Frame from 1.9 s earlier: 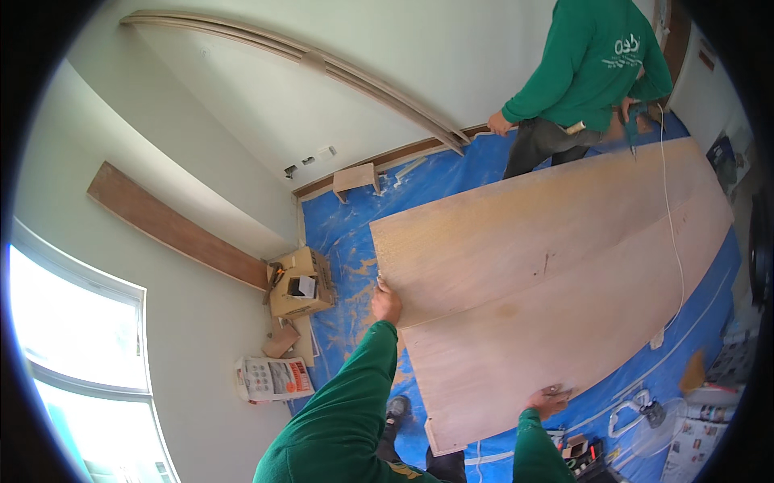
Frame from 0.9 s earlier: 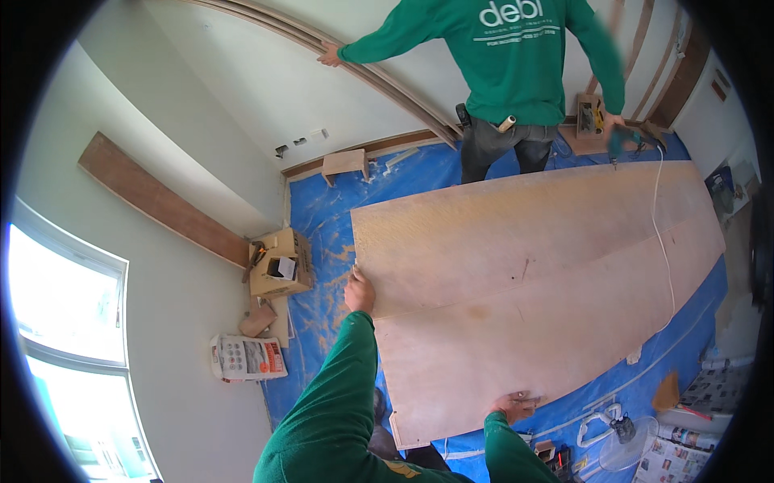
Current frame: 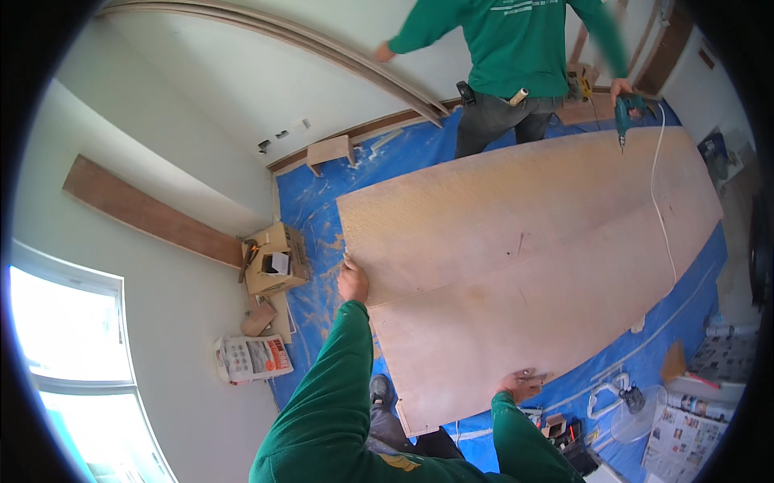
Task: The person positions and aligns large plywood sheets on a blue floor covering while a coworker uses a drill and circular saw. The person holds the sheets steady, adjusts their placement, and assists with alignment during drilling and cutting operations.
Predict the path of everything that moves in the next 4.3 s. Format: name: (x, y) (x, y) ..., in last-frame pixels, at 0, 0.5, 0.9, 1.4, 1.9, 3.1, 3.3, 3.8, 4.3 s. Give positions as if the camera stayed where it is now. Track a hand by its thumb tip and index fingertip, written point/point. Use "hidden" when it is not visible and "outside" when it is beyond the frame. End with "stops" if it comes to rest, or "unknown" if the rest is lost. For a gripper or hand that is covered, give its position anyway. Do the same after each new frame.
yellowish plywood sheet: (514, 199) (517, 209) (511, 205) (530, 198) (533, 202) (538, 192) (552, 207) (552, 207) (618, 180)
left hand: (347, 256)/(348, 265) (347, 258)/(347, 264) (347, 257)/(348, 266) (342, 252)/(341, 265) (341, 252)/(340, 267) (372, 249)/(352, 238) (473, 299)/(471, 270) (525, 322)/(507, 283) (632, 227)/(627, 208)
right hand: (532, 369)/(547, 377) (528, 370)/(546, 375) (530, 371)/(547, 376) (522, 370)/(540, 376) (521, 370)/(541, 376) (519, 366)/(538, 370) (515, 366)/(537, 368) (569, 476)/(570, 475) (647, 379)/(650, 375)

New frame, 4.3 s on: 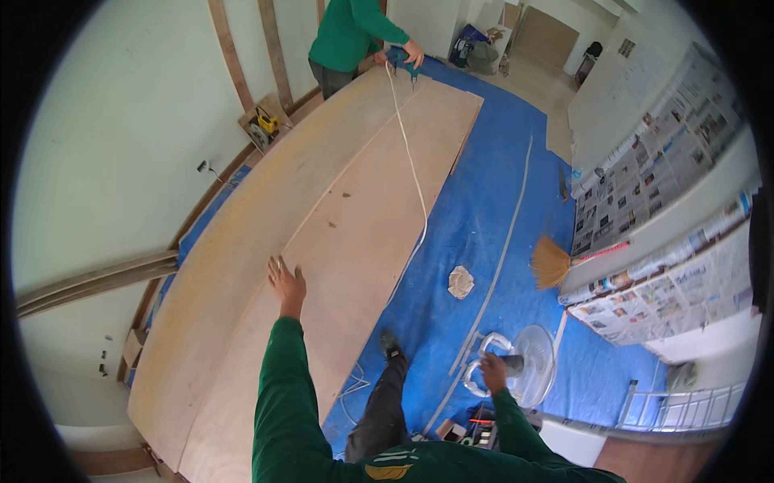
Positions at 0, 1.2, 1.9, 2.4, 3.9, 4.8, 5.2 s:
yellowish plywood sheet: (248, 242) (292, 162) (306, 157) (304, 158) (280, 191) (269, 190) (266, 191)
left hand: (298, 267)/(278, 255) (320, 223)/(303, 214) (318, 224)/(300, 216) (311, 214)/(295, 211) (325, 205)/(315, 195) (316, 204)/(296, 202) (316, 205)/(295, 201)
right hand: (482, 359)/(484, 351) (371, 133)/(377, 130) (366, 133)/(375, 130) (365, 133)/(375, 129) (382, 129)/(383, 131) (372, 131)/(379, 129) (374, 127)/(379, 126)

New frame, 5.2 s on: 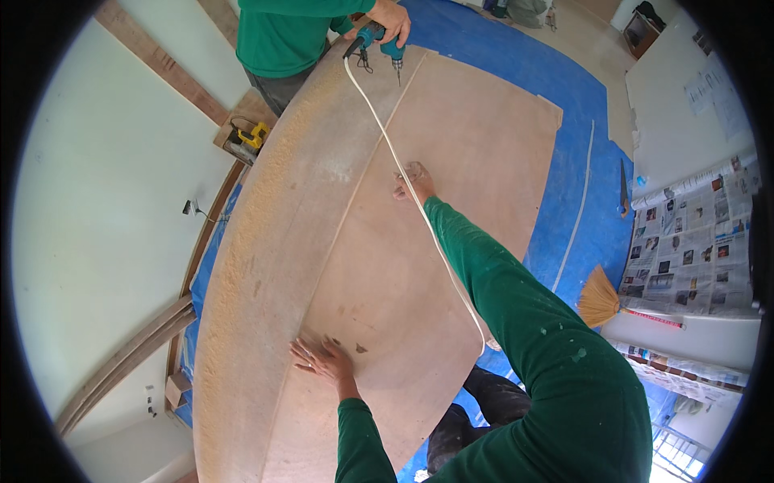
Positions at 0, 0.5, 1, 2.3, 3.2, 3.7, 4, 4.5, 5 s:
yellowish plywood sheet: (260, 278) (262, 270) (257, 277) (275, 289) (233, 423) stops
white power cord: (421, 208) (421, 208) (421, 208) (421, 208) (366, 428) outside outside outside outside
left hand: (325, 338)/(296, 337) (324, 338)/(296, 336) (324, 338)/(296, 337) (330, 339)/(303, 334) (414, 455)/(407, 439) outside outside outside outside
right hand: (396, 177)/(404, 168) (410, 188)/(416, 176) (470, 223)/(477, 206) (477, 219)/(484, 201) (389, 425)/(378, 408) outside outside outside outside

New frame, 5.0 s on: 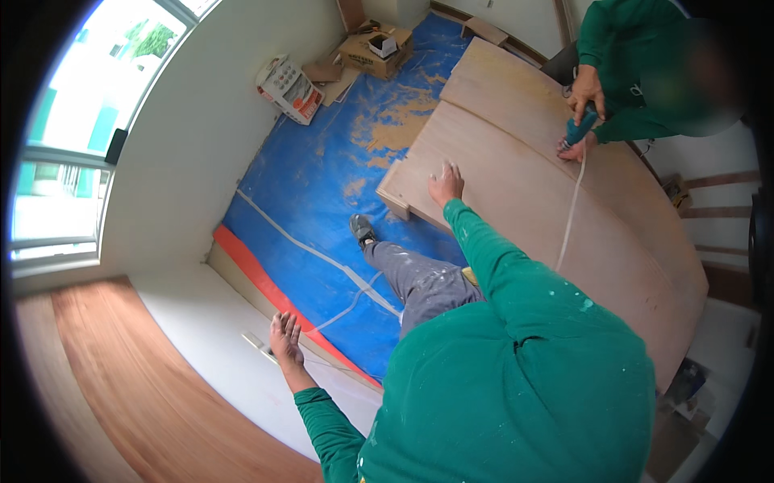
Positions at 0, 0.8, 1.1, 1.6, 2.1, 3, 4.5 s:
yellowish plywood sheet: (593, 163) (593, 163) (531, 137) (533, 152) (550, 151) (552, 146) (558, 150)
left hand: (273, 317)/(278, 311) (413, 53)/(415, 64) (459, 52)/(454, 59) (470, 65)/(468, 67) (472, 65)/(469, 67) (474, 64)/(469, 68) (477, 63)/(478, 67)
right hand: (431, 175)/(447, 160) (423, 112)/(452, 113) (420, 112)/(448, 116) (420, 109)/(446, 117) (423, 106)/(447, 114) (431, 185)/(443, 203) (440, 97)/(455, 114)

